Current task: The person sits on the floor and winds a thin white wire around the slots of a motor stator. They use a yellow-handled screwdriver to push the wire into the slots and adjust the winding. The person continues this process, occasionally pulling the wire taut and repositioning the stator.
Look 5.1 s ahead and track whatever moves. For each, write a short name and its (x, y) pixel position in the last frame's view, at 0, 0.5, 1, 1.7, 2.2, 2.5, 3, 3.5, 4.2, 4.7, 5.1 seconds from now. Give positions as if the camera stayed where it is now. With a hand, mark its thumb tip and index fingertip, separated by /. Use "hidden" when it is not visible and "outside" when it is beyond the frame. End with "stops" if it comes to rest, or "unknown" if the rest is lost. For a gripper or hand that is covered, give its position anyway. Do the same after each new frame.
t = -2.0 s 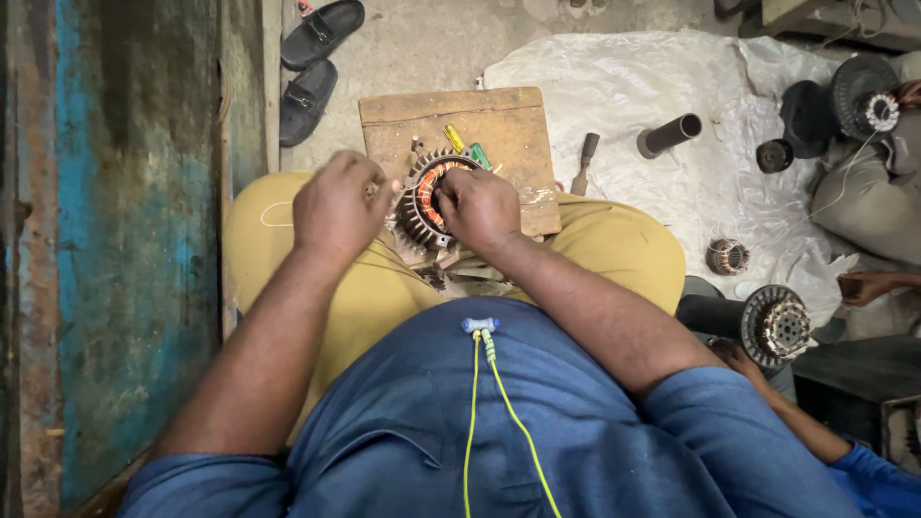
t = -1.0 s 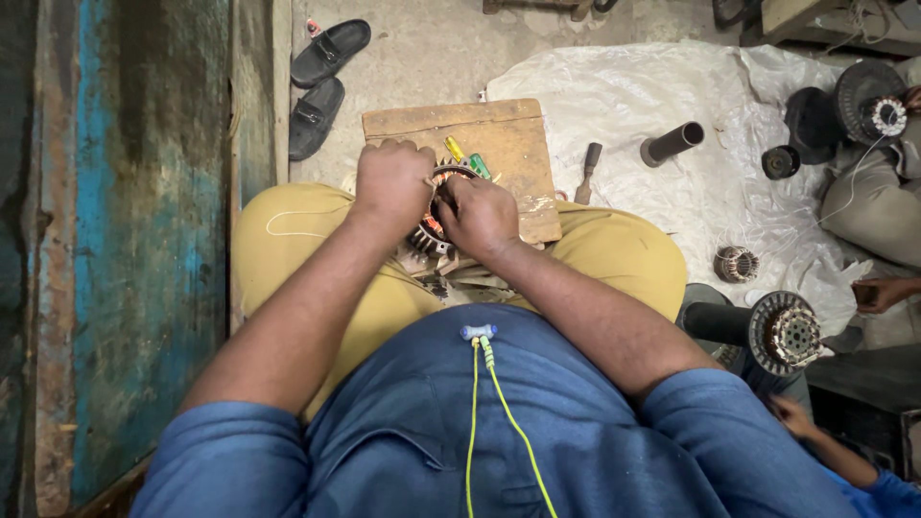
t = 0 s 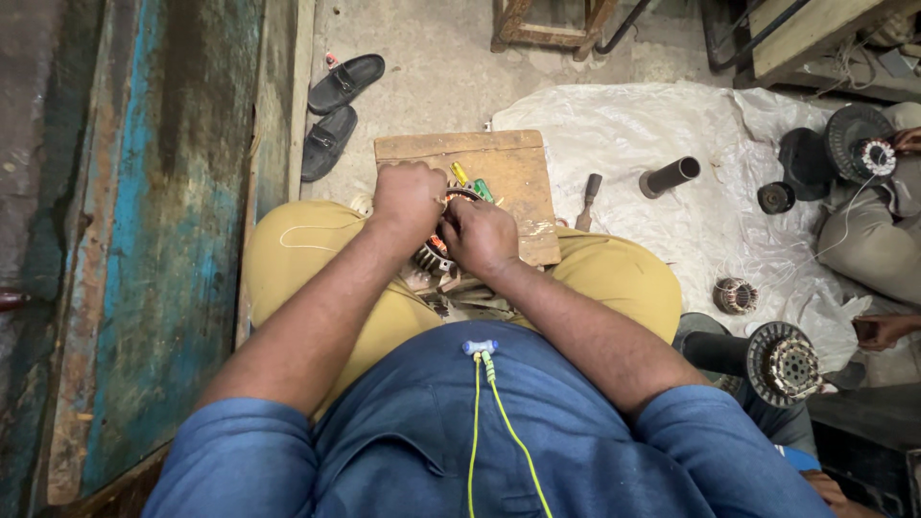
left hand: (432, 197)/(432, 191) (433, 201)/(431, 192) (437, 207)/(429, 201) (435, 251)/(427, 245) (434, 247)/(427, 244) (434, 249)/(428, 243) (441, 249)/(433, 244) (425, 247)/(422, 237) (409, 210)/(407, 202) stops

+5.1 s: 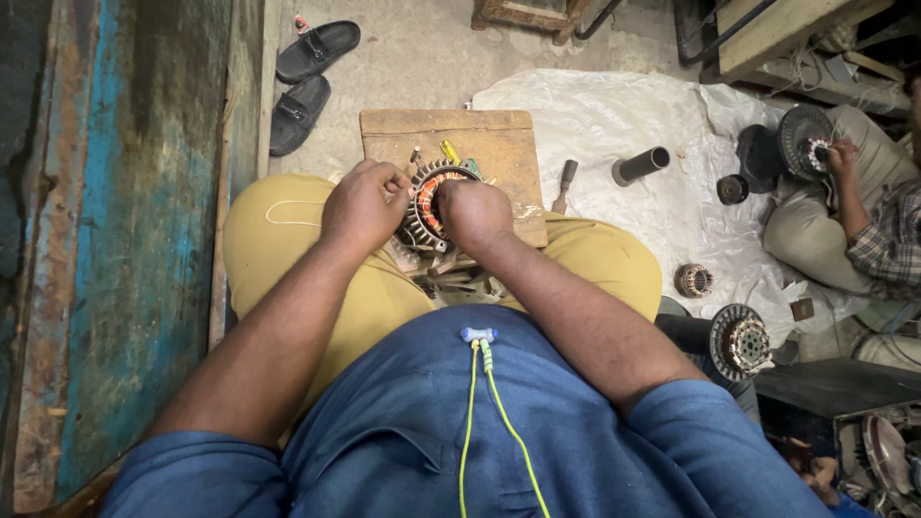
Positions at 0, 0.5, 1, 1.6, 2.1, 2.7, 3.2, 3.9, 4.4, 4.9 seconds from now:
left hand: (404, 194)/(402, 189) (405, 191)/(402, 185) (420, 191)/(411, 179) (431, 183)/(417, 167) (431, 182)/(419, 171) (428, 180)/(430, 175) (434, 181)/(426, 178) (427, 168)/(423, 155) (414, 163)/(407, 156) (413, 163)/(405, 161)

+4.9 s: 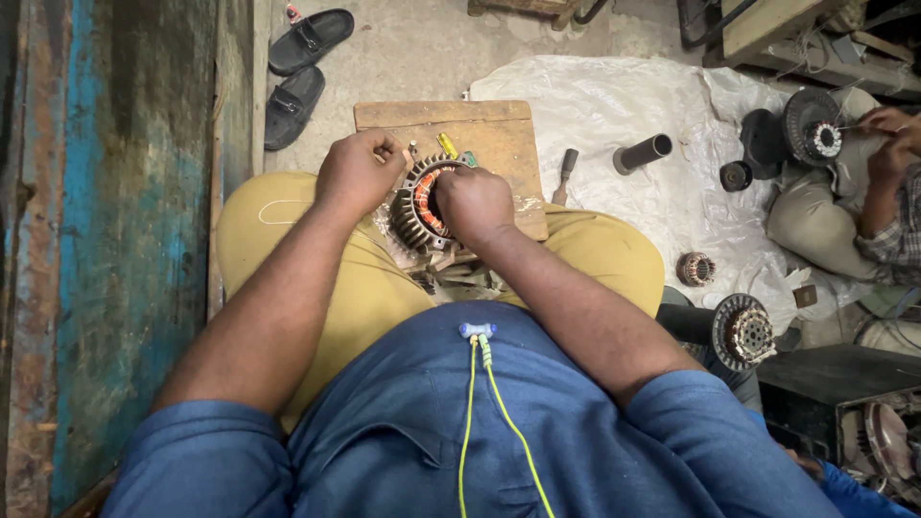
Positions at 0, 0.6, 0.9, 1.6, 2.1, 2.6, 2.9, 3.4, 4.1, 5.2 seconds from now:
yellow-handled screwdriver: (448, 145) (448, 145) (448, 145) (448, 145) (442, 139) (532, 81) (473, 170) (455, 199) (447, 206) (455, 196)
left hand: (405, 157)/(396, 154) (405, 157)/(396, 155) (407, 157)/(396, 155) (406, 147)/(407, 141) (410, 140)/(411, 135) (408, 138)/(410, 132) (398, 135)/(401, 129) (397, 136)/(396, 129) (402, 136)/(401, 133) (432, 190)/(412, 194)
right hand: (444, 187)/(451, 196) (438, 192)/(445, 190) (476, 156)/(481, 156) (468, 155)/(475, 141) (445, 150)/(460, 144) (525, 92)/(532, 78) (453, 171)/(464, 168) (467, 206)/(446, 186) (462, 204)/(443, 197) (453, 195)/(446, 187)

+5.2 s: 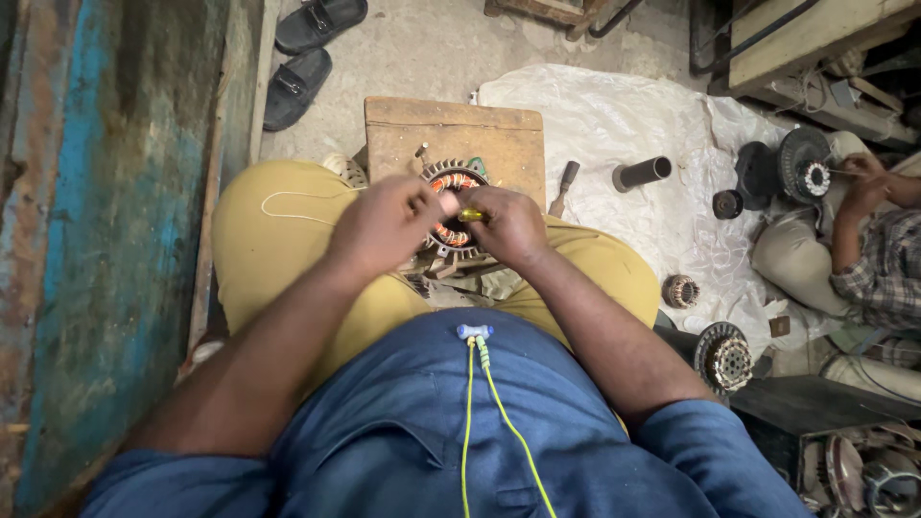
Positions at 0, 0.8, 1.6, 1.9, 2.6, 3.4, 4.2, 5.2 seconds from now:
yellow-handled screwdriver: (468, 214) (465, 216) (511, 164) (491, 169) (486, 172) (486, 178) (497, 181) (484, 170)
right hand: (467, 215)/(461, 206) (463, 213)/(456, 204) (507, 152)/(504, 162) (480, 161)/(482, 165) (474, 166)/(476, 168) (475, 181)/(476, 170) (488, 181)/(488, 173) (473, 166)/(477, 167)

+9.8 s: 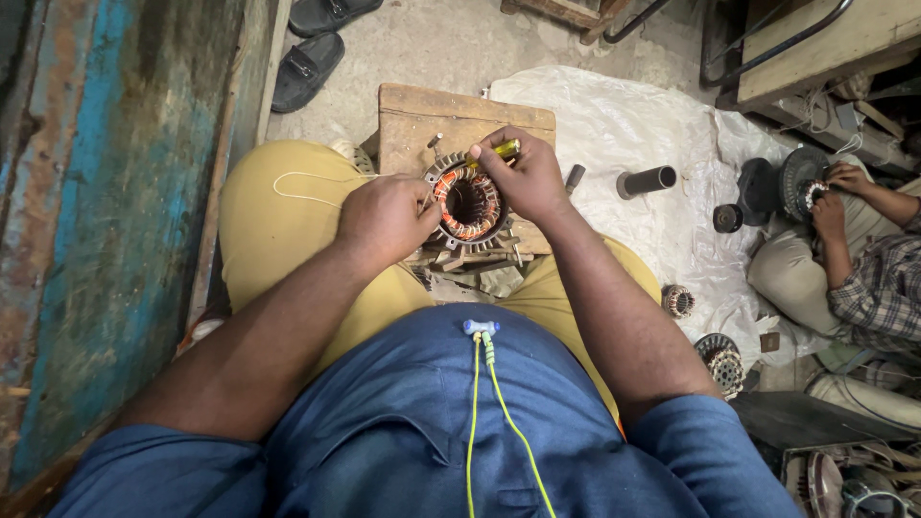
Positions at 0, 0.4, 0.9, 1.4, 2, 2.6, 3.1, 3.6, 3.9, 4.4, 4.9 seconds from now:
thin white wire: (301, 174) (300, 174) (301, 173) (300, 172) (296, 171) (293, 172) (287, 173) stops
left hand: (440, 208)/(423, 209) (440, 208)/(423, 211) (443, 210)/(430, 209) (446, 214)/(435, 207) (445, 216)/(438, 211) (440, 166)/(424, 167) (442, 170)/(432, 158) (435, 176)/(432, 171) (435, 182)/(430, 176) (438, 180)/(430, 174) (446, 176)/(435, 169)
right hand: (475, 151)/(483, 155) (481, 154)/(485, 154) (483, 161)/(483, 154) (486, 166)/(482, 154) (491, 172)/(485, 158) stops

